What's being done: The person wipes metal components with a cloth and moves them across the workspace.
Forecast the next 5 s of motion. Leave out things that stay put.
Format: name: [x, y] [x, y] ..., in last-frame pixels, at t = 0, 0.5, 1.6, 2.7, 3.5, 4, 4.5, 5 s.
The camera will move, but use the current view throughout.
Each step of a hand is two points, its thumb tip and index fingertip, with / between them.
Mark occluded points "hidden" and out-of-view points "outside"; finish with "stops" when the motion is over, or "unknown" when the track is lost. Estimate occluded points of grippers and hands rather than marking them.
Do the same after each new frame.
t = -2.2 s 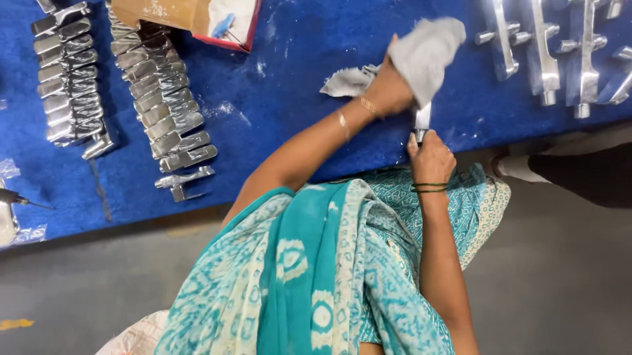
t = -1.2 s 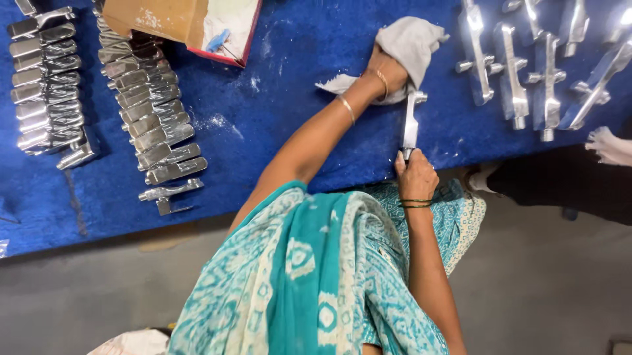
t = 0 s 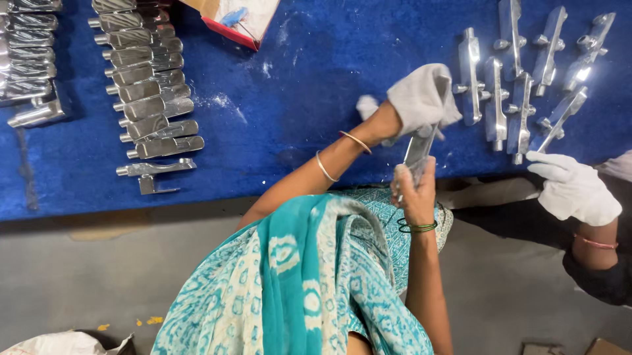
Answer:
light grey wiping cloth: [423, 97] [438, 111] [442, 119] [437, 121] [375, 145] [370, 155] [415, 118] [428, 129]
long chrome faucet body with side stubs: [421, 146] [436, 161] [452, 162] [442, 163] [432, 119] [422, 137] [424, 149] [438, 157]
left hand: [431, 106]/[441, 82] [435, 122]/[445, 97] [456, 129]/[464, 111] [459, 132]/[461, 121] [387, 143]/[383, 140] [381, 143]/[378, 139] [432, 119]/[427, 113] [446, 133]/[444, 119]
right hand: [402, 168]/[410, 165] [407, 188]/[417, 178] [422, 196]/[432, 188] [414, 200]/[422, 190] [436, 152]/[414, 148] [413, 157]/[408, 152] [408, 176]/[411, 179] [420, 186]/[422, 185]

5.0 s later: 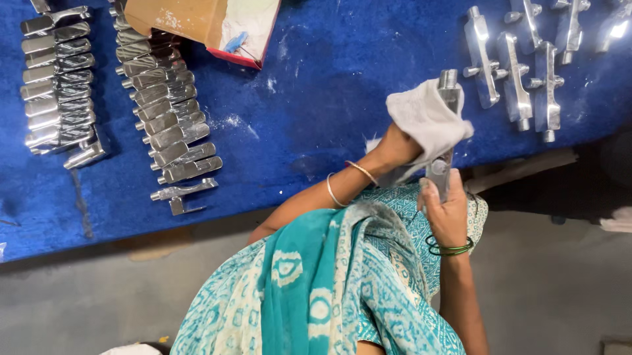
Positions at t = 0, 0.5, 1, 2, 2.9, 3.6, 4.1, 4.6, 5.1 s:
light grey wiping cloth: [427, 120] [423, 126] [380, 91] [420, 117] [411, 93] [464, 112] [450, 129] [455, 135] [429, 120]
long chrome faucet body with side stubs: [441, 148] [437, 157] [425, 137] [416, 157] [408, 146] [447, 155] [459, 162] [468, 165] [459, 163]
left hand: [446, 122]/[443, 107] [444, 127]/[440, 108] [389, 94]/[386, 82] [420, 150]/[427, 121] [416, 124]/[421, 98] [457, 121]/[467, 99] [466, 137]/[477, 119] [467, 135]/[479, 121] [436, 115]/[443, 109]
right hand: [425, 180]/[428, 178] [419, 186]/[424, 185] [422, 174]/[429, 176] [406, 175]/[416, 179] [404, 172]/[414, 176] [449, 175]/[425, 187] [428, 199]/[427, 206] [434, 202]/[434, 211] [472, 200]/[485, 197]

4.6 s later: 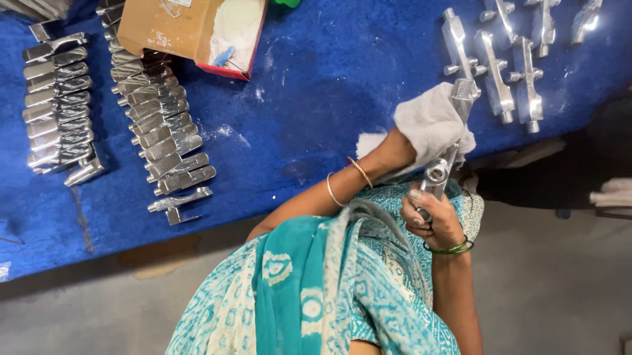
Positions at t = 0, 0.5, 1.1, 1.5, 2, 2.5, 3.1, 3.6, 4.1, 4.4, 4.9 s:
light grey wiping cloth: [431, 124] [408, 112] [425, 160] [417, 159] [421, 109] [416, 120] [415, 129] [411, 113] [412, 103] [417, 116] [425, 114]
long chrome faucet body with side stubs: [444, 153] [441, 153] [498, 118] [489, 139] [431, 165] [435, 170] [432, 173] [434, 159] [420, 164] [443, 165] [449, 168]
left hand: [442, 124]/[452, 110] [414, 107]/[421, 101] [439, 165]/[443, 164] [435, 164]/[433, 165] [445, 113]/[441, 123] [447, 121]/[448, 129] [443, 123]/[440, 136] [429, 106]/[429, 111] [416, 93]/[423, 89] [415, 123]/[422, 114] [434, 121]/[446, 106]
right hand: [414, 192]/[415, 200] [457, 189]/[470, 185] [510, 137]/[529, 118] [469, 157]/[464, 142] [420, 182]/[416, 178] [432, 186]/[422, 193] [428, 186]/[420, 189] [424, 195]/[431, 173] [419, 197]/[418, 176] [428, 203]/[433, 194] [435, 207]/[446, 196]

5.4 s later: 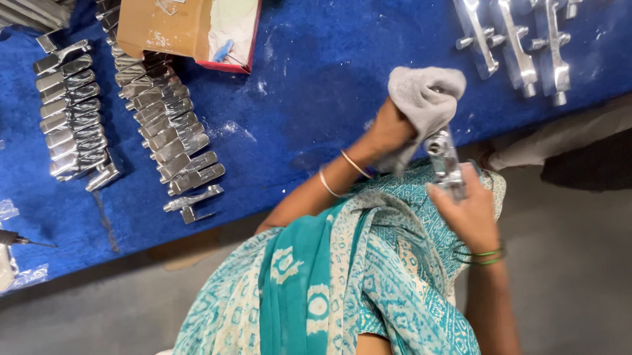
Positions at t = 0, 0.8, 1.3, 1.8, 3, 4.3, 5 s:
light grey wiping cloth: [423, 104] [418, 131] [427, 124] [426, 122] [419, 127] [338, 95] [333, 93]
long chrome faucet body with side stubs: [440, 148] [467, 125] [457, 127] [455, 123] [479, 115] [572, 54] [572, 45]
left hand: [442, 103]/[454, 83] [427, 130]/[433, 110] [432, 140]/[435, 120] [437, 147]/[439, 122] [452, 130]/[456, 119] [356, 91]/[349, 98] [356, 90]/[347, 96]
right hand: [427, 186]/[443, 179] [482, 169]/[457, 164] [466, 173]/[446, 171] [472, 169]/[444, 162] [529, 164]/[462, 152] [554, 87]/[580, 78] [559, 100]/[584, 91]

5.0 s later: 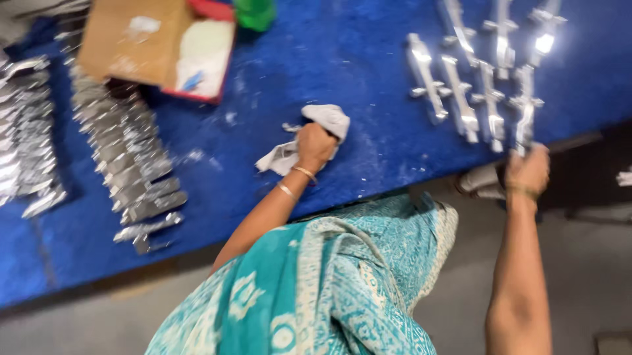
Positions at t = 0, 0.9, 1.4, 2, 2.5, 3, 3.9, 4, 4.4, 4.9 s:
light grey wiping cloth: [318, 126] [336, 113] [261, 115] [155, 226] [168, 217] [180, 204] [127, 185] [122, 185] [120, 182] [160, 164]
short chrome tap with flat lever: [147, 231] [147, 231] [147, 231] [147, 231] [147, 231] [147, 231] [147, 231] [147, 231] [157, 207] [312, 163]
bunch of short chrome taps: [145, 192] [145, 192] [145, 192] [145, 192] [145, 192] [145, 192] [139, 186] [135, 187] [136, 181] [178, 168]
left hand: [340, 126]/[331, 130] [344, 102]/[343, 102] [258, 102]/[268, 98] [157, 210]/[145, 210] [158, 191]/[155, 194] [162, 186]/[159, 190] [138, 173]/[124, 166] [135, 172]/[119, 166] [138, 171]/[120, 167] [178, 156]/[162, 149]
right hand: [515, 152]/[535, 146] [438, 202]/[450, 196] [437, 210]/[450, 201] [434, 209]/[445, 200] [426, 206]/[431, 194] [428, 214]/[436, 204] [239, 194]/[228, 178] [216, 202]/[204, 182] [208, 197]/[206, 186] [357, 158]/[362, 156]

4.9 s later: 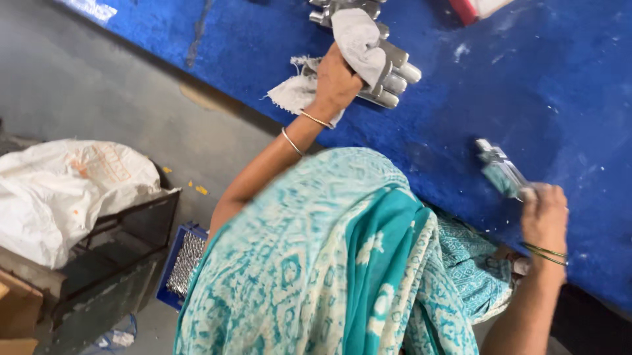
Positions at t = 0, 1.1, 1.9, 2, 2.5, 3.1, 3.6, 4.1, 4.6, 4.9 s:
light grey wiping cloth: [351, 54] [551, 113] [522, 104] [510, 101] [537, 107] [574, 148] [590, 146] [577, 147] [545, 147] [527, 99]
short chrome tap with flat lever: [504, 170] [580, 215] [601, 188] [603, 192] [609, 198] outside outside [625, 214] [611, 205] [603, 200]
bunch of short chrome taps: [383, 79] [598, 160] [588, 144] [593, 149] [599, 160] [626, 176] [625, 181] [613, 183] [578, 164] [593, 159]
left hand: [374, 60]/[364, 40] [565, 138]/[562, 110] [553, 91]/[555, 82] [537, 86]/[540, 77] [556, 123]/[560, 107] [563, 176]/[599, 151] [563, 174]/[601, 154] [551, 172]/[585, 153] [514, 178]/[554, 155] [523, 121]/[547, 89]
right hand: [529, 189]/[533, 190] [509, 205]/[565, 178] [491, 165]/[572, 136] [495, 173]/[582, 141] [497, 176]/[535, 141] [508, 172]/[559, 137] [499, 170]/[565, 136] [497, 168]/[554, 132] [492, 160]/[535, 127] [501, 170]/[533, 135]

